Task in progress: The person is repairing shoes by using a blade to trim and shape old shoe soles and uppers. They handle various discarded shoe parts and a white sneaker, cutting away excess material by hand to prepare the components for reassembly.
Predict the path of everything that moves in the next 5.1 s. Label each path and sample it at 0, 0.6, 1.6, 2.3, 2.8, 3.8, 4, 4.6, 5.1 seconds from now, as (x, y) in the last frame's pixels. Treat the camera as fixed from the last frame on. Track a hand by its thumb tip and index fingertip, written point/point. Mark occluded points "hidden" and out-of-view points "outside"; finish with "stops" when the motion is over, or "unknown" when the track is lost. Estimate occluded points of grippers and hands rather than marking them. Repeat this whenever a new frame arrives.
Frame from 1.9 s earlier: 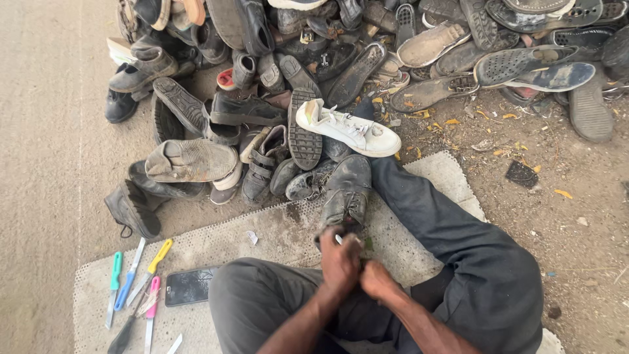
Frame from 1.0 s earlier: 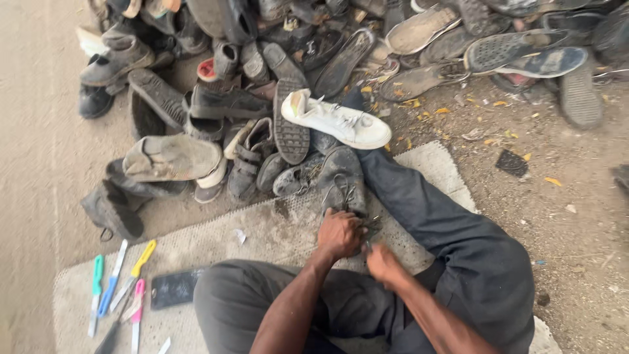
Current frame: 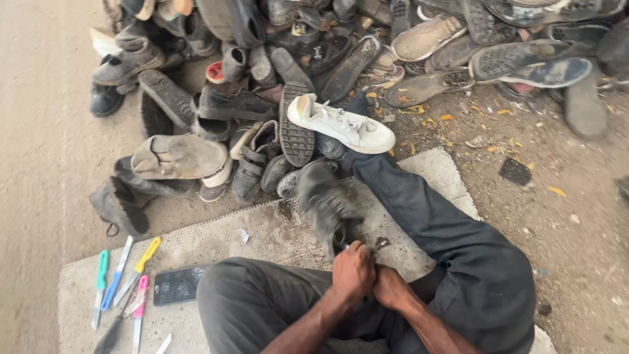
dark grey lace-up shoe (upper): (329, 206) (308, 214) (306, 214) (305, 217) (295, 221) (288, 235) (290, 236) (291, 236) (305, 239)
teal-handled knife: (370, 260) (368, 251) (373, 257) (369, 266) (359, 252) (352, 226) (351, 221) (350, 245) (352, 222)
left hand: (372, 256)/(367, 257) (359, 258)/(354, 247) (360, 236)/(355, 231) (357, 238)/(354, 234) (348, 216)/(346, 221) (340, 221)/(335, 212) (343, 221)/(338, 216) (338, 208)/(332, 204) (347, 208)/(341, 209)
right hand: (375, 278)/(371, 275) (367, 255)/(371, 260) (372, 261)/(377, 276) (366, 269)/(373, 286) (355, 253)/(360, 271) (350, 228)/(355, 239) (348, 223)/(353, 238) (345, 247)/(347, 261) (349, 224)/(352, 238)

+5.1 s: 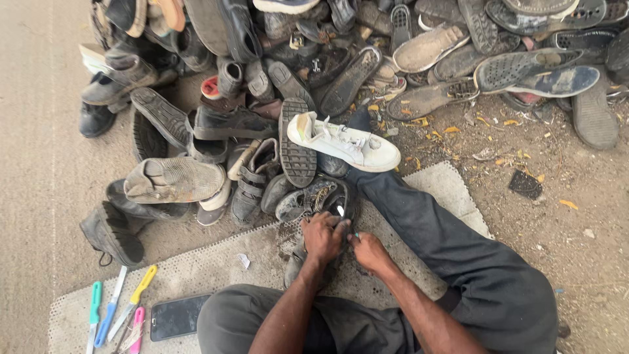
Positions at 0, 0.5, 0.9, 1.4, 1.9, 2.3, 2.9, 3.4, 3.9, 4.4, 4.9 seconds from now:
dark grey lace-up shoe (upper): (305, 256) (305, 254) (305, 255) (321, 249) (333, 246) (328, 264) (330, 258) (336, 256) (334, 227) (314, 221) (316, 220)
teal-handled knife: (353, 234) (353, 254) (355, 271) (348, 275) (359, 256) (382, 257) (358, 269) (350, 292) (358, 275) (347, 268) (353, 285)
left hand: (348, 221)/(341, 222) (347, 220)/(339, 221) (347, 219)/(337, 228) (336, 209)/(333, 220) (337, 215)/(332, 215) (354, 243)/(338, 235) (339, 227)/(324, 232) (341, 226)/(331, 230) (342, 236)/(333, 247) (342, 232)/(313, 222) (337, 228)/(314, 221)
right hand: (351, 236)/(353, 251) (349, 255)/(351, 269) (348, 269)/(352, 283) (345, 281)/(350, 296) (353, 257)/(359, 266) (383, 266)/(388, 266) (355, 274)/(357, 285) (350, 299)/(351, 312) (353, 278)/(360, 278) (345, 272)/(357, 278) (351, 289)/(369, 302)

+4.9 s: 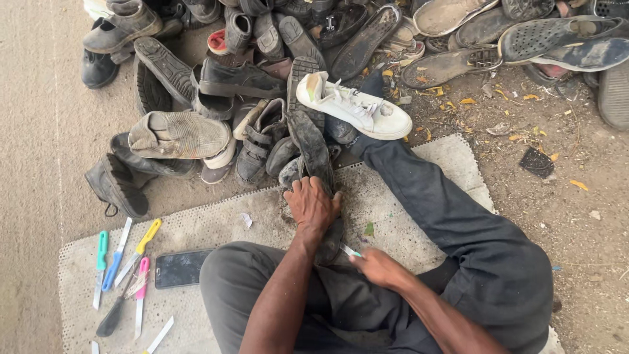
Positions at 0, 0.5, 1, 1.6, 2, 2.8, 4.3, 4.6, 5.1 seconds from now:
dark grey lace-up shoe (upper): (319, 187) (321, 187) (285, 218) (298, 205) (301, 205) (301, 208) (282, 216) (289, 215) (309, 202)
black rubber shoe sole: hidden hidden hidden (291, 205) (291, 202) (293, 206) (277, 235) (284, 233) (326, 213)
teal-handled knife: (352, 253) (346, 261) (347, 245) (364, 213) (363, 214) (366, 237) (355, 226) (355, 233) (359, 199)
left hand: (340, 196)/(318, 188) (340, 193)/(319, 187) (274, 192)/(260, 206) (348, 204)/(338, 193) (350, 208)/(342, 194) (348, 204)/(335, 196) (345, 204)/(326, 183) (357, 221)/(352, 197) (363, 182)/(344, 171)
right hand: (350, 257)/(366, 270) (340, 263)/(356, 276) (348, 253)/(357, 251) (362, 218)/(372, 217) (360, 219)/(371, 221) (362, 242)/(376, 249) (351, 232)/(361, 236) (349, 235)/(357, 237) (362, 203)/(366, 210)

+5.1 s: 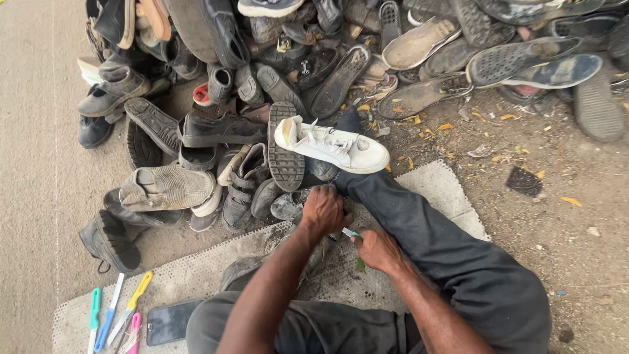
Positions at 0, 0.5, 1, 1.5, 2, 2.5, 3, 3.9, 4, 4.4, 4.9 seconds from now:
dark grey lace-up shoe (upper): (300, 241) (311, 239) (289, 244) (281, 249) (283, 249) (282, 243) (281, 249) (222, 223) (198, 233) outside (175, 219)
teal-handled knife: (350, 233) (347, 258) (339, 271) (323, 273) (321, 270) (324, 284) (319, 295) (367, 270) (366, 270) (358, 280) (362, 284)
left hand: (351, 217)/(332, 206) (350, 221)/(330, 204) (352, 220)/(331, 204) (354, 220)/(329, 205) (354, 220)/(331, 203) (353, 218)/(332, 201) (347, 236)/(330, 200) (226, 251)/(208, 229) (201, 272)/(181, 250) outside (253, 289)/(242, 268)
right hand: (353, 236)/(359, 243) (347, 265)/(352, 268) (337, 277)/(343, 285) (321, 276)/(326, 280) (318, 273)/(323, 279) (319, 291)/(327, 292) (324, 305)/(329, 303) (371, 284)/(379, 280) (369, 284)/(377, 280) (361, 291)/(369, 286) (367, 296)/(373, 290)

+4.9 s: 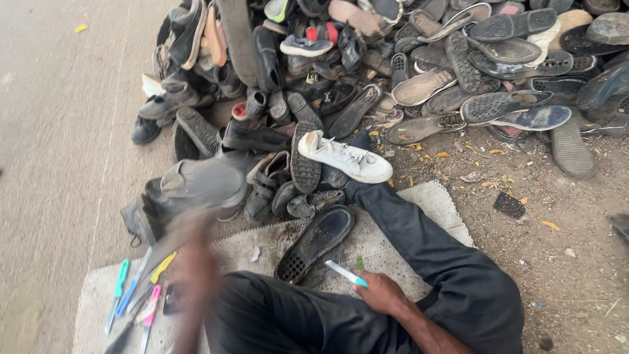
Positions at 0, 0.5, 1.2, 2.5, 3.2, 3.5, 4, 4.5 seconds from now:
black rubber shoe sole: (314, 244) (316, 236) (337, 269) hidden hidden hidden hidden hidden
teal-handled knife: (351, 276) (372, 257) (386, 253) (377, 231) (365, 235) (340, 255) (319, 260) (318, 262)
white sneaker: (345, 159) (345, 159) (345, 159) (322, 237) (320, 234) (322, 232) (322, 229) (327, 228)
left hand: (255, 263)/(248, 243) (322, 260)/(299, 225) (310, 266)/(307, 224) (278, 222)/(275, 211) (306, 268)/(304, 267) (307, 261)/(307, 261) (308, 260)/(307, 258) (305, 253)/(305, 253)
right hand: (354, 286)/(361, 283) (367, 265)/(376, 264) (373, 262)/(372, 263) (366, 231)/(373, 225) (364, 248)/(366, 236) (340, 261)/(343, 249) (327, 271)/(330, 269) (323, 275)/(327, 274)

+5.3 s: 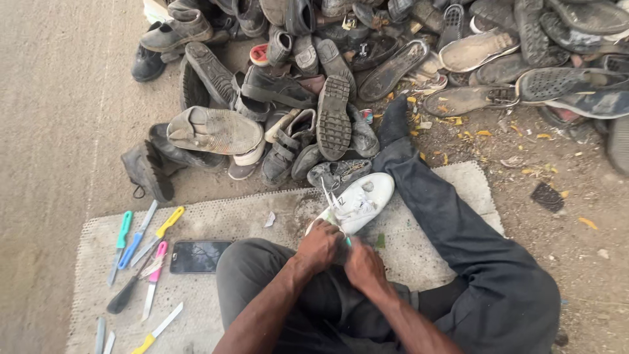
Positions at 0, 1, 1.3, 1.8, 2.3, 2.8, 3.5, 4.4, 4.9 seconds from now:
teal-handled knife: (348, 240) (349, 253) (347, 259) (351, 257) (349, 262) (356, 261) (348, 282) (381, 277) (371, 283)
white sneaker: (354, 207) (354, 207) (352, 207) (354, 219) (355, 210) (363, 209) (367, 212) (368, 218) (370, 213)
left hand: (339, 247)/(338, 244) (337, 235)/(337, 232) (337, 230)/(337, 228) (332, 264)/(332, 253) (341, 246)/(337, 239) (356, 242)/(349, 237) (352, 230)/(343, 230) (360, 267)/(369, 259) (371, 256)/(368, 248)
right hand: (348, 247)/(349, 243) (350, 258)/(351, 268) (347, 263)/(350, 268) (352, 263)/(357, 265) (345, 265)/(345, 275) (353, 263)/(349, 268) (343, 295)/(341, 304) (381, 282)/(377, 293) (370, 293)/(366, 304)

